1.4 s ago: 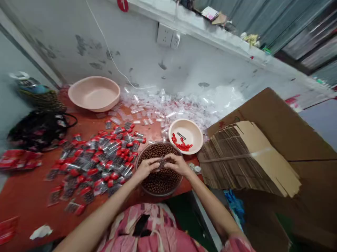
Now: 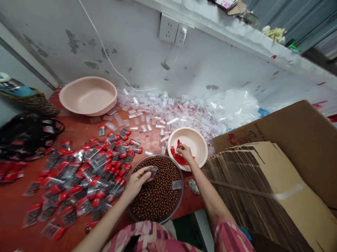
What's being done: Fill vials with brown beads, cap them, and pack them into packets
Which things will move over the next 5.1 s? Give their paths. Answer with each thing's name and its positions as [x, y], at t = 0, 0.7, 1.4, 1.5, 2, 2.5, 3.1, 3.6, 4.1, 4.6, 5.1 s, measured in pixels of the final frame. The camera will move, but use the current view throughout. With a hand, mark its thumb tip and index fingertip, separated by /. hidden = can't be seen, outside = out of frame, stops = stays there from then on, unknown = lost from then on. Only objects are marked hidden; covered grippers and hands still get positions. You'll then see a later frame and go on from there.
clear plastic vial: [151, 172] [149, 183] [143, 180] [142, 180] [142, 188] [143, 190] [145, 190] [143, 189] [92, 162] hidden hidden
red vial cap: [179, 144] [154, 181] [152, 178] [145, 188] [148, 187] [148, 188] [150, 189] [149, 187] [100, 157] hidden hidden
left hand: [150, 173]/[153, 168] [148, 186]/[152, 178] [140, 183]/[147, 174] [140, 183]/[146, 173] [141, 190]/[148, 182] [143, 193]/[150, 184] [143, 190]/[149, 183] [142, 191]/[150, 183] [93, 167]/[93, 159] [114, 164]/[115, 155] [121, 170]/[123, 161]
right hand: [177, 149]/[176, 147] [158, 186]/[155, 183] [151, 200]/[139, 195] [153, 192]/[144, 185] [148, 192]/[151, 187] [149, 196]/[151, 191] [160, 191]/[155, 183] [153, 190]/[149, 187] [159, 141]/[158, 140] [159, 140]/[158, 137] [157, 134]/[156, 134]

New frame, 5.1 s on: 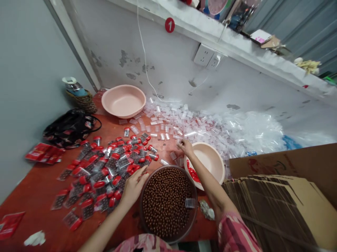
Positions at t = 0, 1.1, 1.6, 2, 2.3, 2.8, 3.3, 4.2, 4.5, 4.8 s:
clear plastic vial: [180, 143] hidden [165, 202] [173, 205] [176, 203] [177, 209] [174, 196] [181, 193] [180, 200] [172, 206]
red vial cap: hidden hidden hidden hidden hidden hidden hidden [186, 183] [183, 193] [176, 202]
left hand: [147, 175]/[148, 166] [166, 191]/[167, 178] [161, 208]/[164, 192] [169, 204]/[173, 198] [173, 207]/[178, 197] [175, 209]/[179, 200] [173, 196]/[176, 191] [183, 193]/[184, 186] [179, 203]/[182, 195] [172, 205]/[176, 198]
right hand: [178, 144]/[177, 145] [173, 198]/[169, 197] [166, 212]/[166, 197] [175, 213]/[175, 201] [174, 209]/[177, 204] [184, 209]/[177, 203] [193, 176]/[193, 173] [189, 190]/[186, 179] [186, 197]/[184, 193] [182, 211]/[182, 208]

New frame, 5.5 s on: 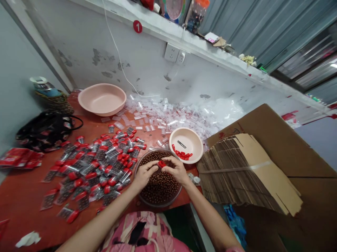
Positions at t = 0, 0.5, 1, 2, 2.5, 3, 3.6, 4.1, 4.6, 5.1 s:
clear plastic vial: hidden hidden hidden [159, 167] [156, 174] [162, 170] [165, 168] [166, 164] [158, 160] [161, 156]
right hand: [164, 168]/[164, 160] [175, 163]/[169, 160] [161, 160]/[159, 161] [161, 167]/[158, 166] [157, 175]/[153, 170] [161, 174]/[160, 165] [169, 170]/[166, 162] [169, 168]/[168, 165] [178, 145]/[176, 145] [176, 145]/[176, 145]

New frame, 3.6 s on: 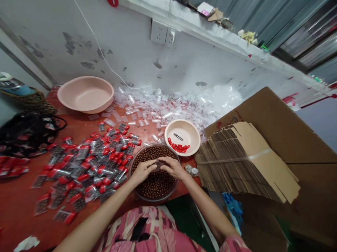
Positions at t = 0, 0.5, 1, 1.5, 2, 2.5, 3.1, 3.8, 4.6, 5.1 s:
clear plastic vial: [159, 165] [160, 160] [153, 156] [154, 152] [157, 154] [152, 163] [146, 172] [144, 168] [136, 163] hidden
red vial cap: hidden hidden hidden [172, 139] [170, 148] [165, 160] [150, 170] [149, 166] [141, 159] hidden
left hand: [156, 166]/[159, 161] [159, 161]/[162, 159] [151, 155]/[153, 154] [151, 150]/[155, 148] [157, 154]/[159, 149] [148, 165]/[152, 159] [145, 173]/[151, 167] [143, 169]/[147, 163] [135, 164]/[137, 157] unknown
right hand: [162, 168]/[159, 159] [163, 165]/[163, 162] [173, 138]/[171, 139] [172, 138]/[172, 138] [174, 145]/[172, 141] [169, 155]/[165, 149] [153, 174]/[148, 167] [159, 167]/[158, 164] [147, 153]/[143, 154] [151, 136]/[153, 135]

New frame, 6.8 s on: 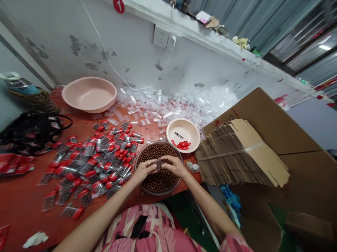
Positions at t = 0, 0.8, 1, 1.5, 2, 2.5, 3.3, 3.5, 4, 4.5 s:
clear plastic vial: [159, 165] [157, 162] [157, 159] [162, 153] [160, 157] [155, 168] [150, 164] [155, 168] [151, 165] [111, 151]
red vial cap: hidden hidden [174, 140] [174, 139] [165, 154] [159, 167] [154, 159] [158, 165] [154, 162] [116, 145]
left hand: [156, 165]/[158, 160] [157, 162]/[158, 159] [156, 159]/[157, 157] [161, 153]/[163, 150] [159, 159]/[162, 155] [155, 169]/[160, 163] [149, 162]/[152, 157] [153, 166]/[157, 162] [153, 166]/[156, 161] [119, 152]/[115, 145]
right hand: [163, 166]/[160, 160] [179, 142]/[178, 142] [174, 140]/[174, 140] [173, 141]/[171, 137] [168, 157]/[164, 150] [161, 170]/[157, 161] [167, 161]/[163, 157] [163, 165]/[159, 163] [157, 163]/[153, 164] [179, 165]/[174, 159]

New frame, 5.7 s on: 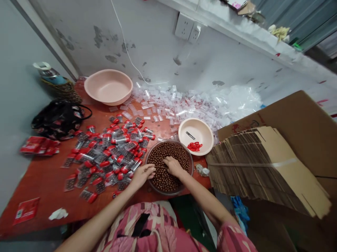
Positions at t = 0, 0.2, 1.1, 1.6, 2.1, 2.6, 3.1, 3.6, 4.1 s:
clear plastic vial: [165, 165] [167, 164] [176, 162] [176, 157] [174, 152] [177, 153] [183, 155] [175, 168] [172, 171]
red vial cap: hidden hidden hidden hidden hidden [193, 142] [186, 155] [178, 164] [176, 166]
left hand: [155, 168]/[155, 166] [156, 166]/[157, 160] [171, 162]/[173, 158] [171, 160]/[173, 157] [169, 156]/[170, 153] [172, 156]/[173, 153] [179, 157]/[181, 153] [172, 166]/[175, 162] [168, 169]/[172, 164]
right hand: [168, 165]/[164, 162] [166, 168]/[164, 159] [177, 165]/[177, 163] [175, 163]/[173, 161] [190, 148]/[188, 144] [192, 142]/[192, 142] [192, 154]/[192, 151] [182, 169]/[177, 161] [178, 171]/[175, 163]

